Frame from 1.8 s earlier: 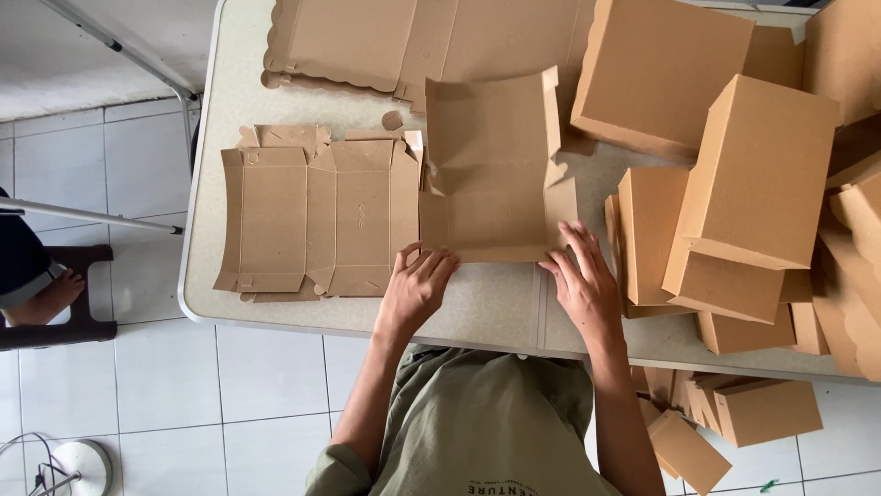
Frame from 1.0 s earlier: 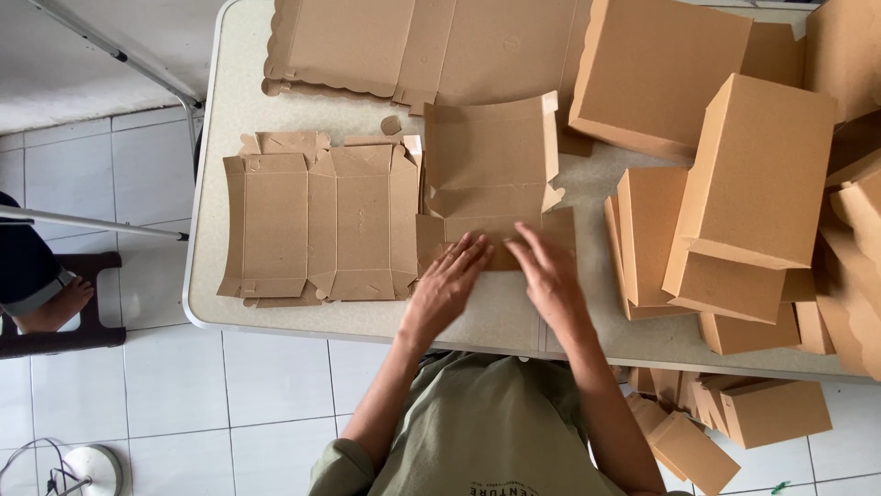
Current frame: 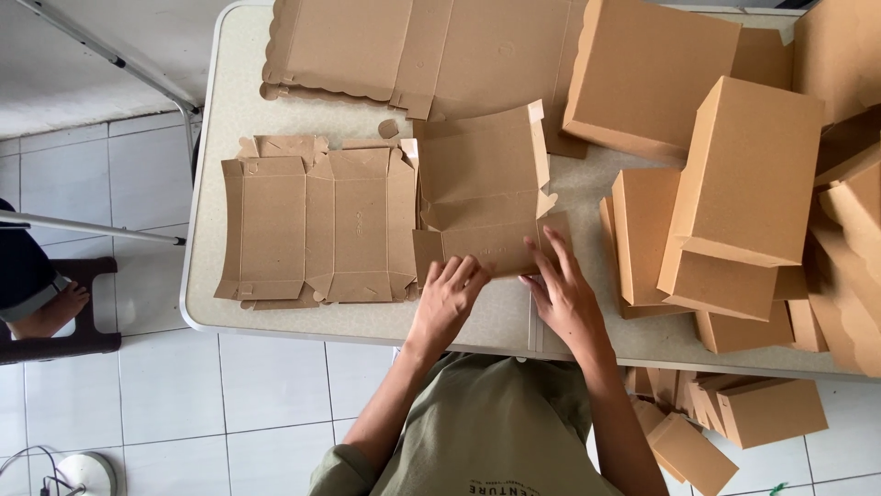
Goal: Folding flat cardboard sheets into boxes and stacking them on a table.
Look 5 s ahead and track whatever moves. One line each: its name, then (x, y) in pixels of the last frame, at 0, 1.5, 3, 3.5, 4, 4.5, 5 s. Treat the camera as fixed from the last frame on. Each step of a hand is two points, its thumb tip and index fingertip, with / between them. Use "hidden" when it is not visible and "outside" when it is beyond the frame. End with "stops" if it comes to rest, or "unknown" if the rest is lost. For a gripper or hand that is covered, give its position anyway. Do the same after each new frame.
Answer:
brown cardboard box blank: (485, 196) (494, 224) (496, 234) (489, 232) (489, 238) (494, 232) (495, 233)
left hand: (487, 283)/(487, 280) (469, 251)/(450, 216) (500, 357)/(497, 269) (482, 305)/(481, 293) (462, 272)/(449, 269) (470, 230)/(445, 199) (478, 231)/(448, 203)
right hand: (524, 279)/(526, 242) (528, 248)/(543, 213) (522, 292)/(522, 258) (542, 307)/(566, 241) (538, 291)/(546, 270) (538, 261)/(579, 227) (532, 265)/(554, 233)

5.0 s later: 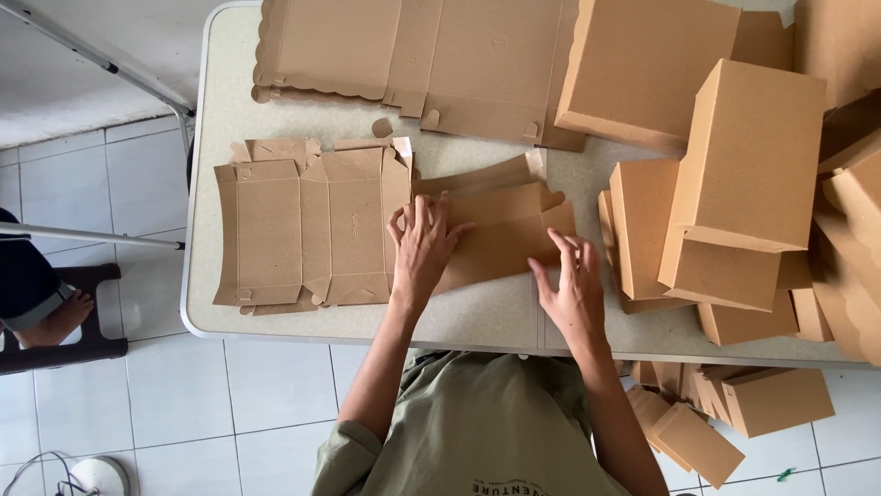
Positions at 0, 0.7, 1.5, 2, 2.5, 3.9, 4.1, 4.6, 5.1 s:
brown cardboard box blank: (491, 231) (508, 243) (506, 246) (495, 250) (476, 239) (472, 229) (470, 227) (476, 226) (491, 207)
left hand: (474, 230)/(444, 202) (476, 257)/(448, 226) (469, 270)/(459, 259) (446, 254)/(432, 239) (416, 235)/(398, 203) (408, 236)/(405, 226) (403, 237)/(400, 227) (452, 267)/(454, 261) (474, 271)/(443, 225)
right hand: (530, 262)/(552, 229) (501, 282)/(526, 233) (538, 262)/(570, 223) (538, 264)/(549, 224) (522, 285)/(522, 263) (512, 296)/(518, 273) (494, 297)/(499, 270) (546, 269)/(549, 252) (550, 258)/(563, 238)

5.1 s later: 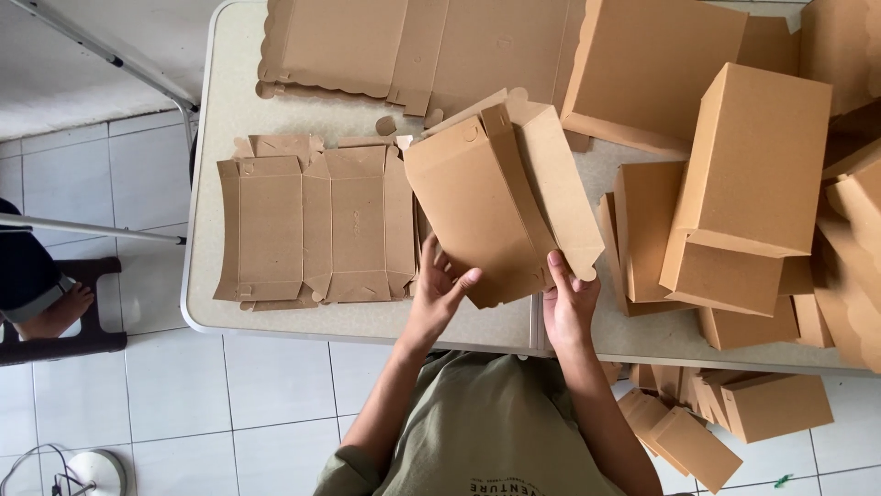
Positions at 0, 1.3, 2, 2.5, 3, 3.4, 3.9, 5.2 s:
brown cardboard box blank: (496, 207) (533, 220) (464, 186) (471, 214) (479, 219) (488, 224) (488, 234) (480, 234)
left hand: (477, 271)/(447, 224) (500, 324)/(469, 229) (415, 247)/(413, 227) (415, 248)/(437, 248) (514, 305)/(510, 265) (532, 278)/(529, 272) (531, 271)/(532, 264) (542, 273)/(537, 267)
right hand: (553, 259)/(566, 239) (535, 264)/(541, 270) (551, 277)/(596, 221) (538, 299)/(573, 249) (554, 269)/(560, 268) (573, 257)/(572, 260) (544, 270)/(608, 220) (542, 279)/(593, 225)

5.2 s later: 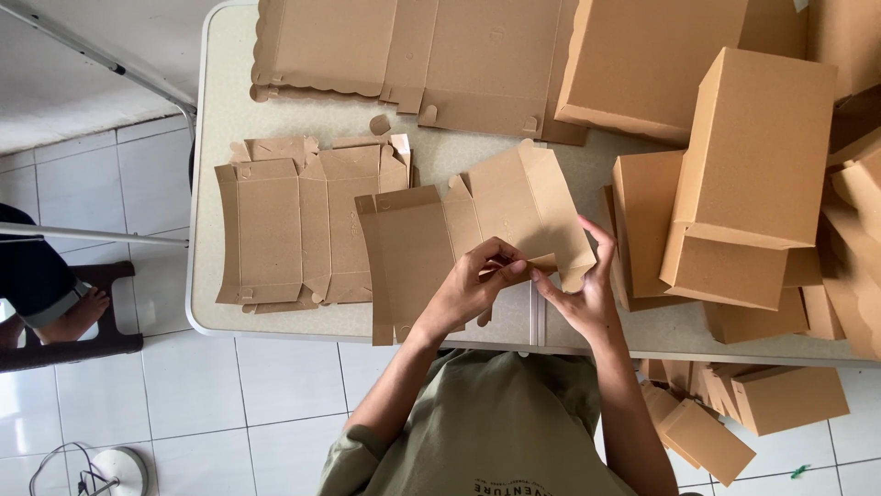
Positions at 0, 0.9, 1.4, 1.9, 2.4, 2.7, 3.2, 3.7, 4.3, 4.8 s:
brown cardboard box blank: (471, 231) (477, 231) (473, 224) (467, 218) (469, 226) (466, 229) (540, 215) (482, 194) (478, 202) (476, 192)
left hand: (531, 270)/(528, 264) (512, 255)/(510, 253) (507, 251)/(509, 252) (502, 249)/(503, 250) (529, 270)/(529, 256) (537, 281)/(536, 277) (522, 330)/(509, 343) (447, 279)/(504, 246) (505, 272)/(500, 250) (486, 238)/(499, 237)
right hand: (536, 275)/(587, 218) (553, 256)/(547, 257) (551, 253)/(528, 255) (541, 256)/(521, 253) (541, 267)/(549, 254) (518, 282)/(543, 224) (560, 299)/(584, 234) (494, 315)/(545, 237) (497, 311)/(519, 278) (529, 290)/(518, 286)

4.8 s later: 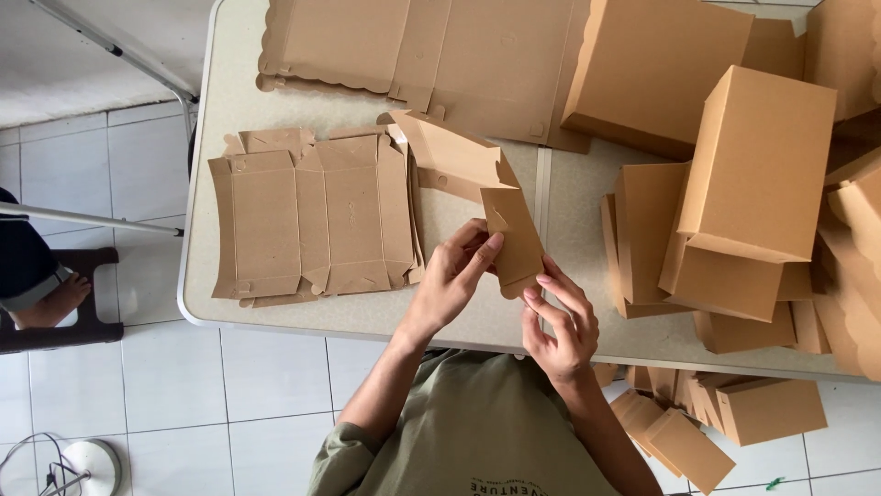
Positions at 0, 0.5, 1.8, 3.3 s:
left hand: (498, 238)/(509, 238) (509, 239)/(515, 239) (511, 269)/(507, 265) (504, 258)/(494, 254)
right hand: (536, 292)/(526, 288) (525, 294)/(543, 273) (517, 286)/(534, 257) (546, 291)/(550, 270)

